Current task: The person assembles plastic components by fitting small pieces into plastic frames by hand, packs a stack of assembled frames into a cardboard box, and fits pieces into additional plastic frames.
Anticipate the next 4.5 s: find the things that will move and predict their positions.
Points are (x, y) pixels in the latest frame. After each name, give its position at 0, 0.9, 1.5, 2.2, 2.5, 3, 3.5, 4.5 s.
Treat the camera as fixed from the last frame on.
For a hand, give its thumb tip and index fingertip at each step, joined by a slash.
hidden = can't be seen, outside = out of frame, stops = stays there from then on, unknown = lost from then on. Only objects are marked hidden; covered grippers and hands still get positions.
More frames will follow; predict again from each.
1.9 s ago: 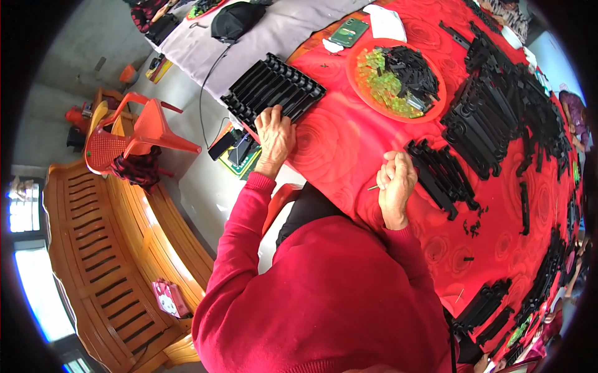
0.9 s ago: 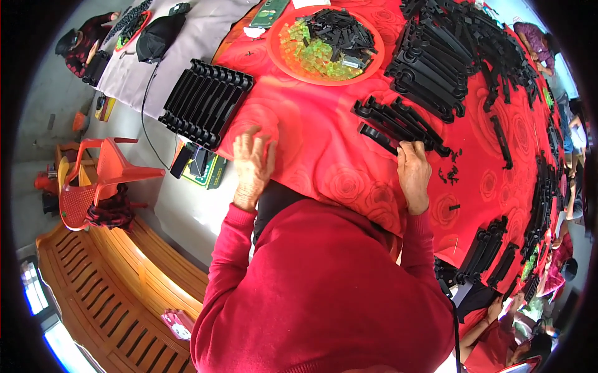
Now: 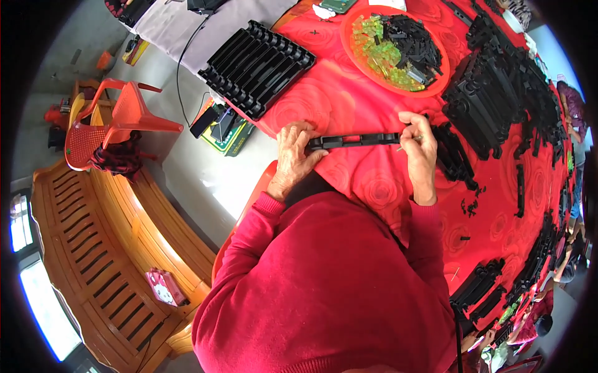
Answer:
thin metal rod tool: (401, 149) hidden hidden (361, 155) (369, 170) (389, 156) (369, 144) (365, 158)
small yellow-green vial: hidden hidden hidden (339, 152) (345, 168) (367, 145) (352, 142) (354, 143)
left hand: (325, 153)/(317, 133) (330, 154)/(318, 136) (328, 152)/(316, 129) (335, 156)/(332, 149) (339, 171)/(336, 167) (324, 164)/(322, 153) (341, 159)/(339, 142) (339, 155)/(342, 141)
right hand: (403, 141)/(401, 119) (396, 69)/(397, 63) (384, 66)/(384, 59) (347, 157)/(345, 148) (351, 171)/(354, 165) (379, 148)/(379, 142) (360, 141)/(364, 136) (359, 153)/(363, 136)

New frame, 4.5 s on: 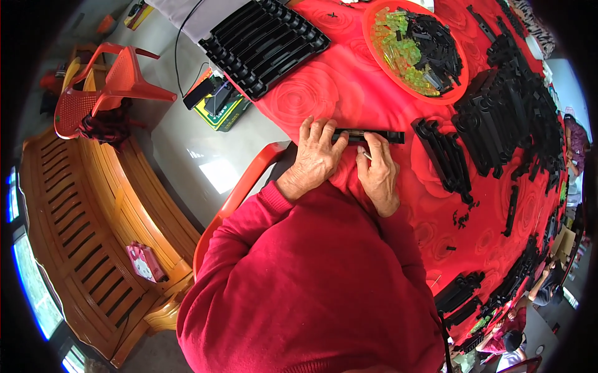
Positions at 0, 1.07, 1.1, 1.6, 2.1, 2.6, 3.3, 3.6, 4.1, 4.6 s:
thin metal rod tool: (366, 155) hidden hidden (391, 148) hidden hidden hidden hidden hidden hidden
left hand: (339, 147)/(344, 134) (337, 146)/(343, 134) (337, 147)/(344, 135) (342, 147)/(343, 130) (337, 145)/(345, 134) (332, 145)/(343, 134) (336, 141)/(342, 132) (338, 141)/(343, 130) (354, 143)/(352, 131) (353, 166)/(347, 175)
right hand: (361, 149)/(367, 132) (380, 146)/(377, 132) (390, 145)/(385, 132) (425, 133)/(412, 120) (376, 115)/(359, 112) (369, 112)/(354, 113) (383, 105)/(375, 103) (439, 80)/(443, 76) (426, 106)/(430, 104) (369, 171)/(370, 165)

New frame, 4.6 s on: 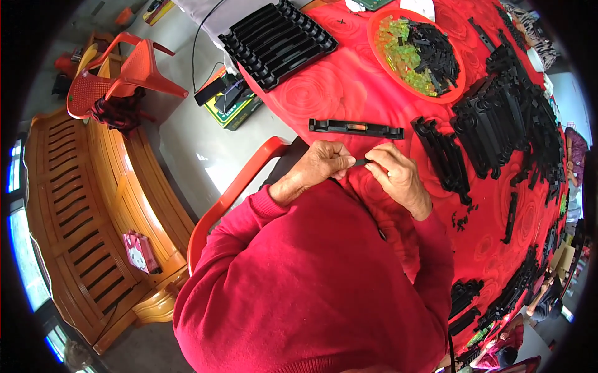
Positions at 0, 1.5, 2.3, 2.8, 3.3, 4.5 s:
small black plastic cover piece: (361, 162) (356, 125) (359, 129) stops
left hand: (355, 158)/(349, 166) (338, 141)/(348, 127) (341, 142)/(351, 130) stops
right hand: (370, 163)/(371, 156) (367, 127)/(365, 126) (368, 128)/(372, 124) (368, 127)/(372, 125) (369, 128)/(375, 125) (370, 127)/(377, 127)

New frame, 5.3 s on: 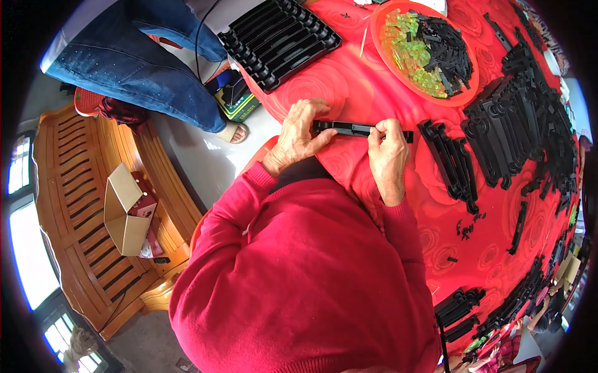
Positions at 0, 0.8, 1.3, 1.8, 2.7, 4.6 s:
left hand: (334, 134)/(329, 111) (344, 147)/(357, 130) (335, 145)/(355, 131) (333, 144)/(356, 130) (335, 144)/(354, 130) (332, 139)/(330, 122)

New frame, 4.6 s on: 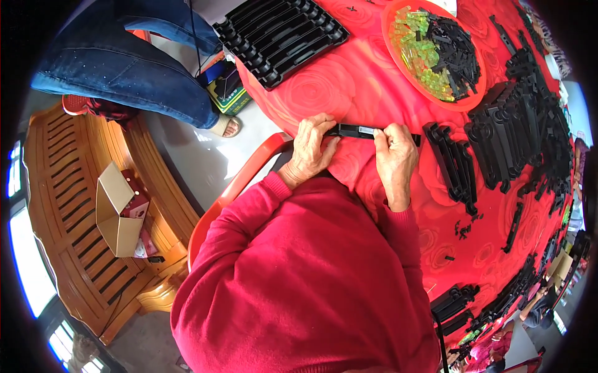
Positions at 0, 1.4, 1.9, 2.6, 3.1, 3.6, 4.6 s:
small black plastic cover piece: (367, 131) (355, 143) (357, 146) (371, 131) stops
left hand: (335, 139)/(334, 121) (347, 139)/(359, 144) (355, 151)/(362, 146) (330, 141)/(330, 119) (337, 134)/(333, 119) (360, 129)/(348, 116) (352, 140)/(358, 123)
right hand: (378, 132)/(386, 138) (367, 157)/(370, 152) (369, 154)/(374, 155) (383, 131)/(385, 134) (383, 129)/(388, 136) (381, 130)/(386, 137) (375, 127)/(383, 133)

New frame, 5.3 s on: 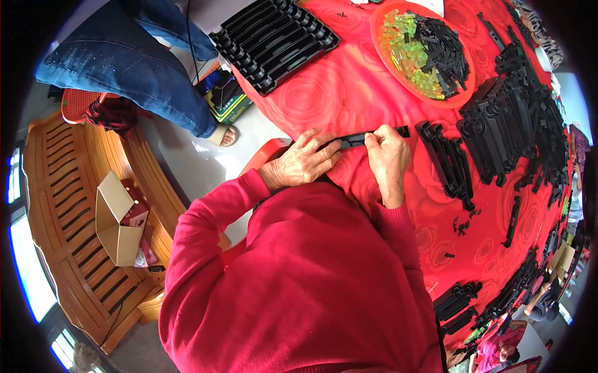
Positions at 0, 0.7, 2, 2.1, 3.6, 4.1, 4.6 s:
small black plastic cover piece: (357, 139) (357, 140) (365, 137) (365, 137) (370, 138) (366, 138) (364, 138)
left hand: (324, 165)/(341, 152) (332, 165)/(354, 147) (346, 164)/(362, 147) (345, 164)/(361, 147) (344, 153)/(355, 137) (343, 155)/(356, 139) (347, 157)/(351, 137)
right hand: (368, 135)/(377, 140) (367, 136)/(375, 141) (374, 138)/(379, 142) (373, 138)/(378, 142) (387, 135)/(386, 133) (373, 147)/(369, 139) (410, 127)/(393, 117)

